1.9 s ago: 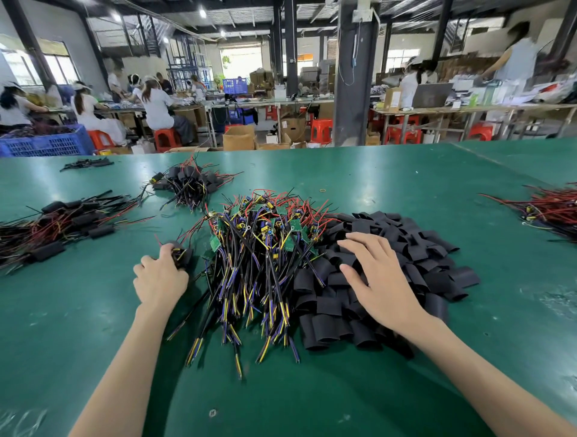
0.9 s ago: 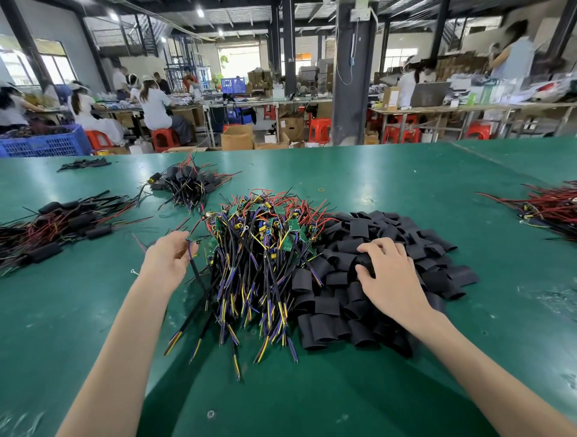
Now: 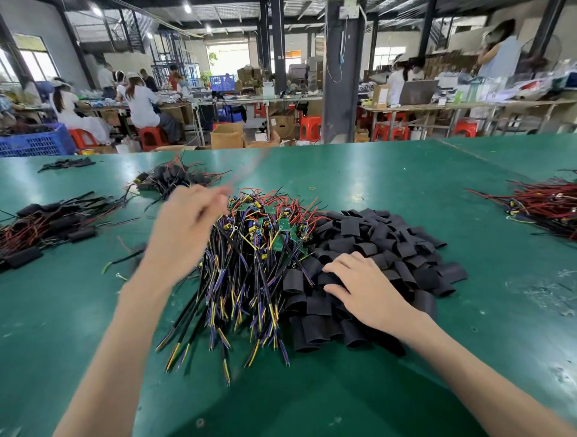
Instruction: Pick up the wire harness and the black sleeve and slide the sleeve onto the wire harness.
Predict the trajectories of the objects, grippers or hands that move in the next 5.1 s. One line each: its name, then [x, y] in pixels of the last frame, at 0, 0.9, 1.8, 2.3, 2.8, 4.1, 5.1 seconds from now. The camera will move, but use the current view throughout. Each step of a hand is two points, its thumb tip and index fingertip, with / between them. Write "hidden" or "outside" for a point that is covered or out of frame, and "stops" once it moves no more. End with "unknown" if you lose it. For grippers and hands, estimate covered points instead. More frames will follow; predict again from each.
wire harness with circuit board: [206, 209] [245, 264] [257, 270] [262, 271] [272, 274] [295, 277] [294, 273]
black sleeve: hidden [336, 278] [335, 261] [328, 266] [340, 263] [320, 273] [311, 274]
left hand: [219, 197]/[230, 193] [277, 252]/[281, 253] [285, 259]/[292, 259] [290, 263]/[295, 257] [297, 274]/[290, 235] [290, 271]/[294, 269] [289, 270]/[296, 262]
right hand: [322, 281]/[318, 263] [320, 285]/[321, 272] [331, 270]/[318, 248] [324, 275]/[311, 254] [340, 265]/[331, 261] [316, 281]/[309, 260] [307, 282]/[301, 262]

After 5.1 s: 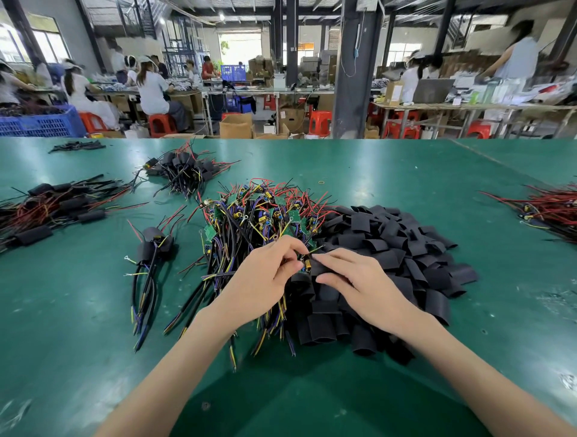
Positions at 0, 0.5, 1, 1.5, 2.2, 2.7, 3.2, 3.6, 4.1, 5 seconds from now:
wire harness with circuit board: [304, 264] [305, 261] [309, 259] [308, 263] [302, 256] [149, 209] [142, 267] [154, 261] stops
black sleeve: [321, 267] [318, 263] [320, 261] [319, 265] [314, 258] [154, 198] [145, 228] [158, 239] stops
wire harness with circuit board: hidden hidden hidden hidden hidden hidden hidden [206, 237] [203, 217] [232, 218]
black sleeve: hidden hidden hidden hidden hidden hidden hidden [330, 299] [332, 285] [349, 257]
left hand: [298, 261]/[306, 254] [299, 258]/[307, 246] [299, 258]/[305, 248] [305, 265]/[316, 251] [304, 257]/[306, 237] [143, 207]/[138, 193] [164, 237]/[162, 228] [207, 230]/[202, 222] [212, 221]/[209, 212] [255, 206]/[264, 203]
right hand: [316, 274]/[311, 254] [308, 280]/[307, 248] [313, 278]/[311, 247] [312, 280]/[305, 246] [311, 280]/[303, 241] [351, 282]/[361, 271] [339, 273]/[330, 254] [318, 305]/[300, 287] [328, 288]/[313, 275] [336, 262]/[335, 236]

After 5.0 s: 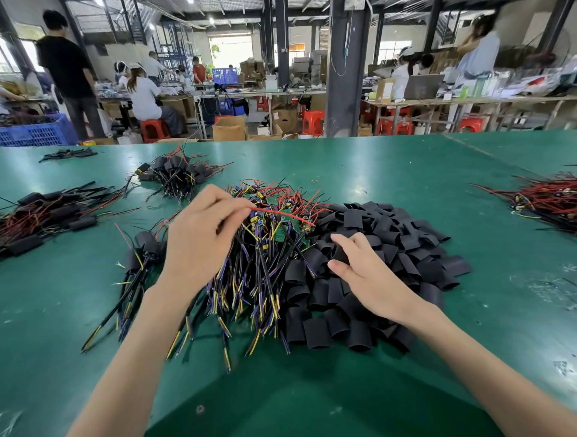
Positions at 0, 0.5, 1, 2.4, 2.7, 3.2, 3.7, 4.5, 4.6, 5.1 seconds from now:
wire harness with circuit board: [221, 219] [242, 228] [247, 236] [302, 254] [302, 257] [307, 262] [308, 268] [302, 264] [302, 264] [297, 259]
black sleeve: [341, 254] [337, 253] [344, 244] [340, 254] [335, 254] [330, 261] [325, 267] [313, 266] [314, 266] [308, 263]
left hand: [244, 206]/[253, 202] [263, 219]/[271, 215] [268, 226]/[276, 222] [298, 260]/[293, 254] [298, 261]/[293, 255] [305, 265]/[299, 259] [308, 270]/[302, 265] [300, 262]/[307, 259] [300, 262]/[307, 259] [294, 258]/[299, 259]
right hand: [328, 259]/[326, 234] [322, 273]/[328, 249] [326, 263]/[331, 239] [322, 269]/[318, 237] [327, 265]/[321, 229] [318, 271]/[313, 238] [317, 277]/[310, 245] [312, 281]/[306, 254] [310, 282]/[305, 254] [308, 281]/[306, 239]

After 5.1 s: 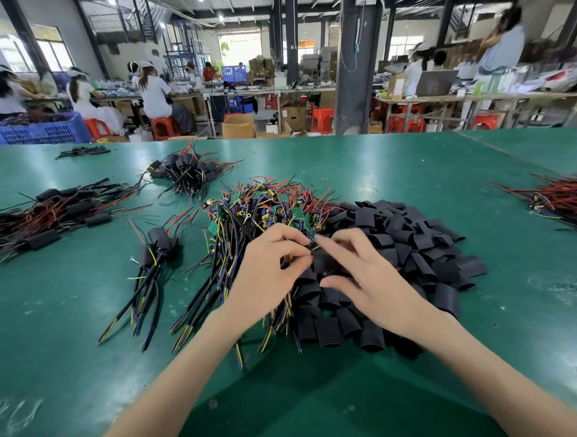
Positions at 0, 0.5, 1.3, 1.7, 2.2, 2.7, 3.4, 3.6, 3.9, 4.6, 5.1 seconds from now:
wire harness with circuit board: [311, 257] [154, 259] [176, 262] stops
black sleeve: [325, 261] [161, 234] [182, 247] stops
wire harness with circuit board: hidden hidden [208, 216] [203, 179] [199, 68] [244, 246] [246, 252] [245, 253] [247, 255] [303, 262] [309, 275]
black sleeve: hidden hidden hidden [343, 249] [354, 250] [353, 253] [356, 247] [355, 246] [356, 246] [328, 262] [331, 271]
left hand: [306, 256]/[312, 257] [150, 238]/[144, 239] [204, 202]/[198, 199] [213, 173]/[203, 167] [205, 76]/[224, 53] [269, 240]/[271, 241] [268, 248]/[273, 251] [269, 248]/[272, 251] [269, 250]/[271, 256] [299, 267]/[299, 254] [300, 274]/[307, 266]
right hand: [320, 279]/[318, 238] [338, 271]/[332, 250] [319, 286]/[312, 276] [336, 256]/[328, 243] [341, 254]/[343, 214] [339, 267]/[343, 238] [340, 264]/[343, 238] [341, 264]/[342, 236] [343, 262]/[340, 232] [324, 274]/[321, 249] [321, 284]/[316, 260]

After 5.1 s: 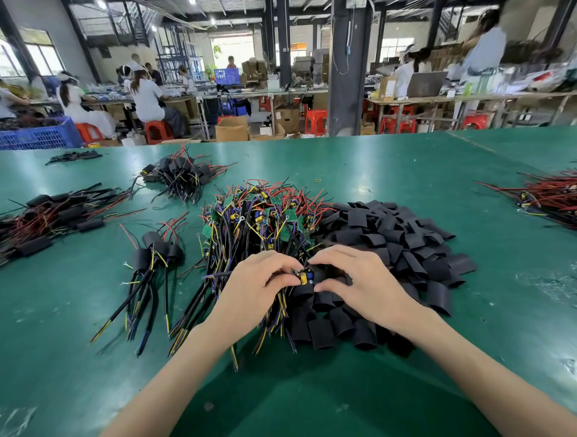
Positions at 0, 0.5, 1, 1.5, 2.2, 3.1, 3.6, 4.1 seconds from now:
wire harness with circuit board: [303, 277] [302, 281] [296, 274] [298, 272] [142, 249] hidden hidden hidden
black sleeve: [325, 273] [320, 280] [311, 277] [312, 274] [142, 234] hidden hidden hidden
wire harness with circuit board: hidden hidden hidden hidden hidden [210, 205] [211, 182] [247, 203]
left hand: [293, 276]/[301, 268] [292, 277]/[302, 270] [299, 276]/[296, 271] [295, 273]/[299, 268] [145, 238]/[154, 231] [212, 196]/[213, 198] [212, 171]/[209, 180] [264, 193]/[267, 193]
right hand: [314, 285]/[309, 262] [309, 292]/[305, 268] [308, 291]/[305, 266] [306, 287]/[304, 262] [341, 244]/[349, 249] [351, 241]/[365, 256] [339, 264]/[323, 250] [324, 278]/[322, 263]

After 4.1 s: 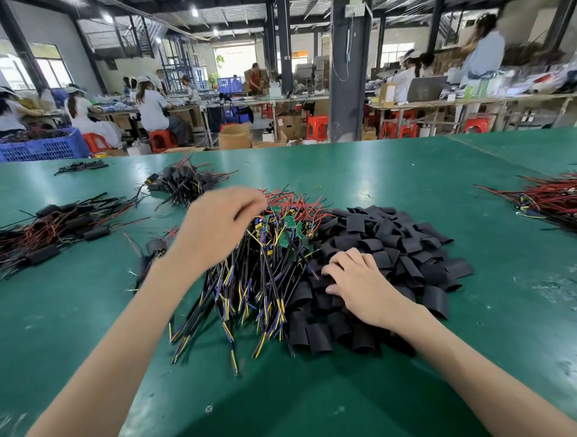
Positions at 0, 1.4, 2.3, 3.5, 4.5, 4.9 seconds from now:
wire harness with circuit board: [245, 211] [253, 265] [293, 269] [288, 279] [151, 232] [147, 271]
black sleeve: [332, 275] [326, 262] [322, 267] [304, 280] [152, 215] [151, 245]
left hand: [261, 201]/[265, 201] [280, 264]/[283, 256] [279, 269]/[283, 274] [285, 272]/[290, 273] [150, 247]/[146, 213] [168, 248]/[161, 226]
right hand: [323, 283]/[321, 268] [329, 275]/[326, 253] [325, 278]/[315, 255] [307, 285]/[301, 258] [364, 257]/[363, 230] [350, 264]/[350, 243]

